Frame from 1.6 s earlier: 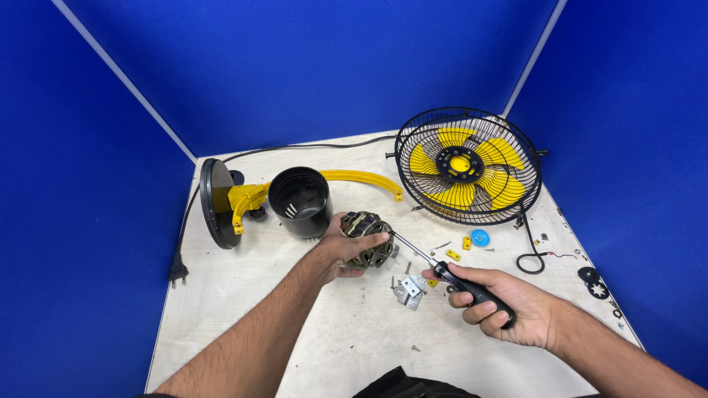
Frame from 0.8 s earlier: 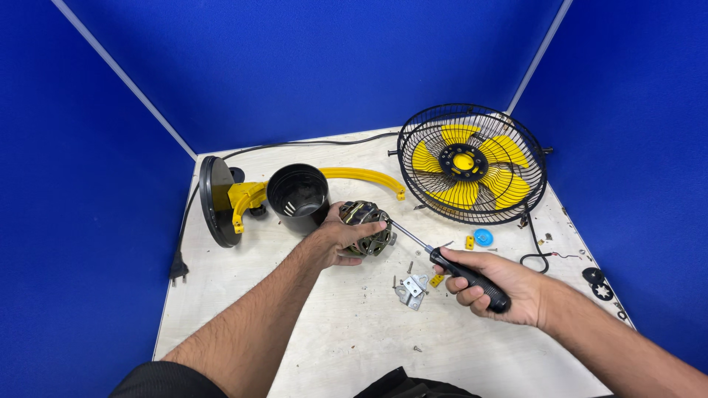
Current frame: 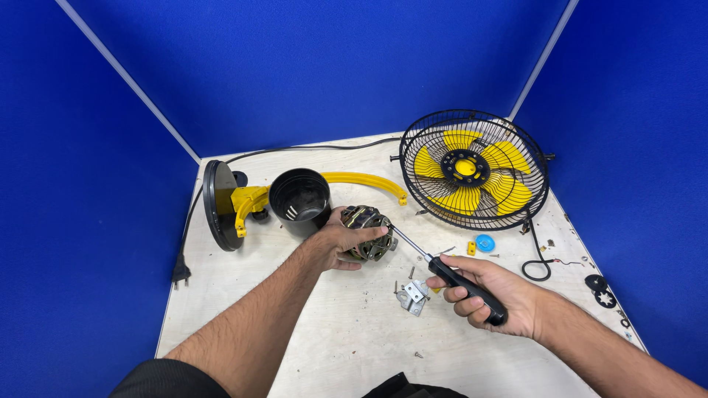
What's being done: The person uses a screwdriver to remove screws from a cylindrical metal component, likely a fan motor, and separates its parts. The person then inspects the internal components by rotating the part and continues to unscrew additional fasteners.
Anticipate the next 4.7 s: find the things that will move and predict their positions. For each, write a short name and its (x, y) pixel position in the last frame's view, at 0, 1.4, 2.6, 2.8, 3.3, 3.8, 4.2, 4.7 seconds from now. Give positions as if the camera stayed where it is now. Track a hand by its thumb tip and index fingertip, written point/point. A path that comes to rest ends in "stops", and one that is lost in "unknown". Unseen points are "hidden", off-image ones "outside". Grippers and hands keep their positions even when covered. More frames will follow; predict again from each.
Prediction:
right hand: (446, 255)/(432, 283) (440, 284)/(457, 289) (443, 252)/(421, 275) (443, 273)/(450, 271) (437, 264)/(440, 286) (435, 268)/(443, 291) (431, 282)/(447, 282) (429, 256)/(441, 269)

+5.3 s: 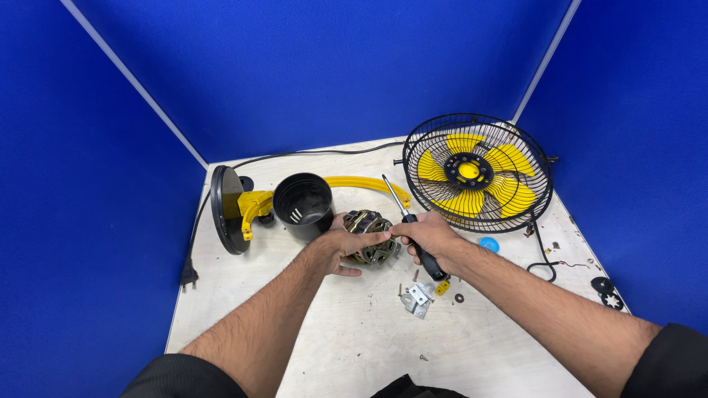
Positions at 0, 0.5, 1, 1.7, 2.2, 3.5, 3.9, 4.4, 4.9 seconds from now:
black-handled screwdriver: (414, 231) (413, 234) (414, 229) (422, 226) (432, 246) (452, 295) (451, 299) (447, 302) (452, 294)
left hand: (389, 237)/(345, 218) (389, 238)/(346, 219) (389, 237)/(346, 218) (388, 237)/(346, 218) (386, 239)/(343, 217) (384, 242)/(356, 221) (386, 226)/(365, 210) (387, 219)/(365, 206) (386, 228)/(364, 205)
right hand: (391, 233)/(403, 237) (393, 234)/(402, 239) (393, 237)/(399, 236) (401, 224)/(403, 227) (418, 256)/(418, 255) (436, 290)/(437, 289) (434, 292)/(433, 294) (433, 294)/(433, 311) (440, 279)/(431, 296)

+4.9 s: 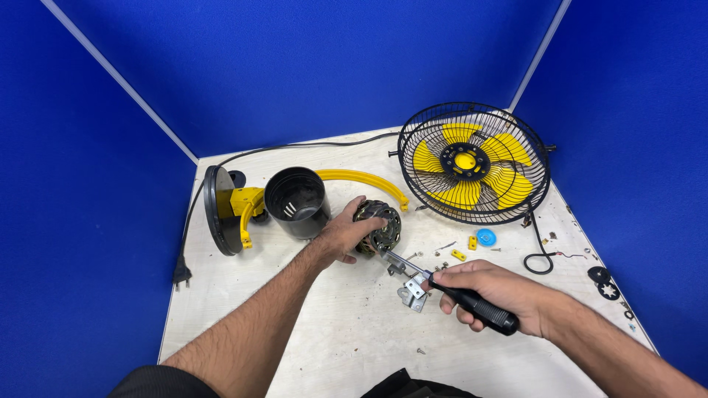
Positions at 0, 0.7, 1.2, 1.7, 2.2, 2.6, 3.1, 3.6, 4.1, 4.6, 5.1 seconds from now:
black-handled screwdriver: (449, 289) (454, 276) (456, 276) (455, 266) (455, 280) (453, 265) (455, 275) (453, 265) (455, 285) (455, 277) (457, 283)
left hand: (382, 222)/(361, 200) (380, 244)/(360, 200) (379, 245)/(361, 200) (380, 246)/(360, 200) (378, 246)/(360, 200) (377, 245)/(361, 200) (377, 245)/(360, 200) (376, 246)/(361, 199) stops
right hand: (438, 274)/(428, 291) (445, 263)/(441, 291) (446, 264)/(446, 290) (449, 278)/(468, 287) (448, 267)/(432, 283) (452, 280)/(448, 266) (448, 277)/(462, 289) (452, 286)/(470, 284) (445, 272)/(436, 298) (444, 274)/(458, 292) (443, 276)/(446, 298)

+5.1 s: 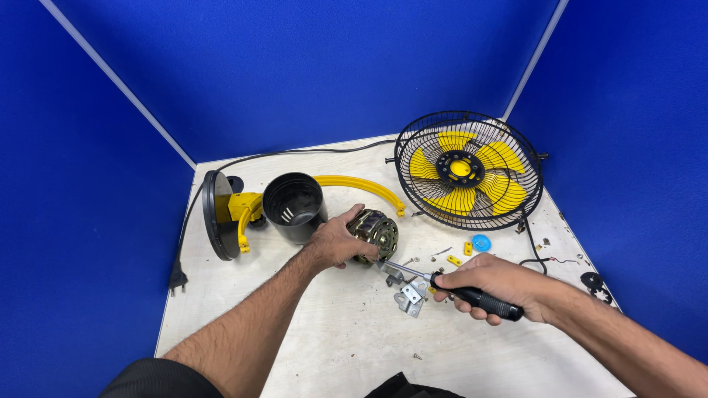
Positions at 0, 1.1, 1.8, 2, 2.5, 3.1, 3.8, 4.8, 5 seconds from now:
right hand: (437, 281)/(441, 303) (430, 279)/(454, 303) (439, 294)/(454, 296) (434, 277)/(447, 306) (434, 294)/(456, 294) (442, 272)/(452, 299) (439, 283)/(458, 302) (439, 288)/(426, 309) (438, 289)/(440, 306)

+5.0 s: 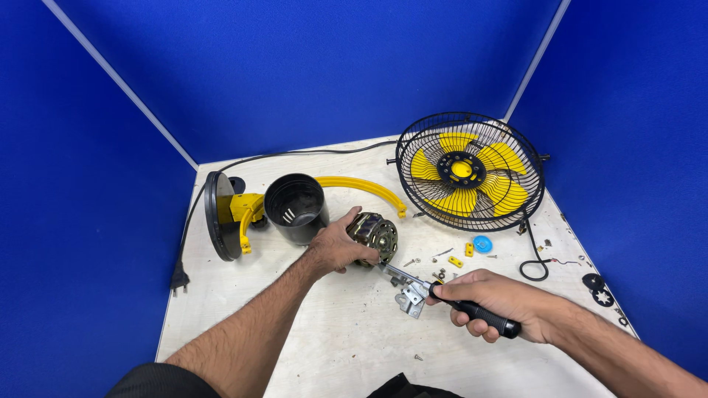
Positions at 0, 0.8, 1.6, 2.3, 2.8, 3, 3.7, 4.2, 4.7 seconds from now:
black-handled screwdriver: (449, 298) (449, 296) (450, 293) (451, 285) (451, 284) (450, 286) (445, 280) (442, 280) (446, 290)
right hand: (440, 290)/(441, 307) (432, 282)/(433, 313) (436, 282)/(437, 308) (442, 274)/(436, 302) (438, 280)/(457, 308) (446, 280)/(453, 307) (438, 281)/(464, 297) (443, 293)/(459, 279) (432, 296)/(454, 309)

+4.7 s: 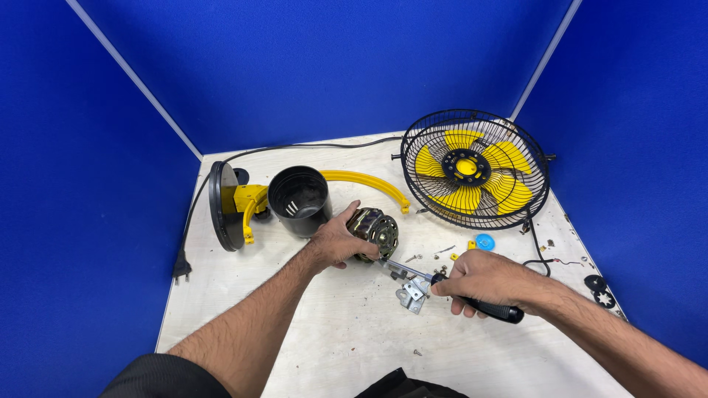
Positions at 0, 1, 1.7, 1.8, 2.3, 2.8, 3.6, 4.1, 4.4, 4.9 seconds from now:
right hand: (435, 292)/(457, 305) (442, 294)/(464, 287) (439, 280)/(455, 303) (440, 282)/(458, 303) (443, 300)/(464, 286) (440, 289)/(455, 308) (450, 276)/(453, 289) (447, 288)/(460, 299) (445, 282)/(458, 301) (444, 276)/(457, 298)

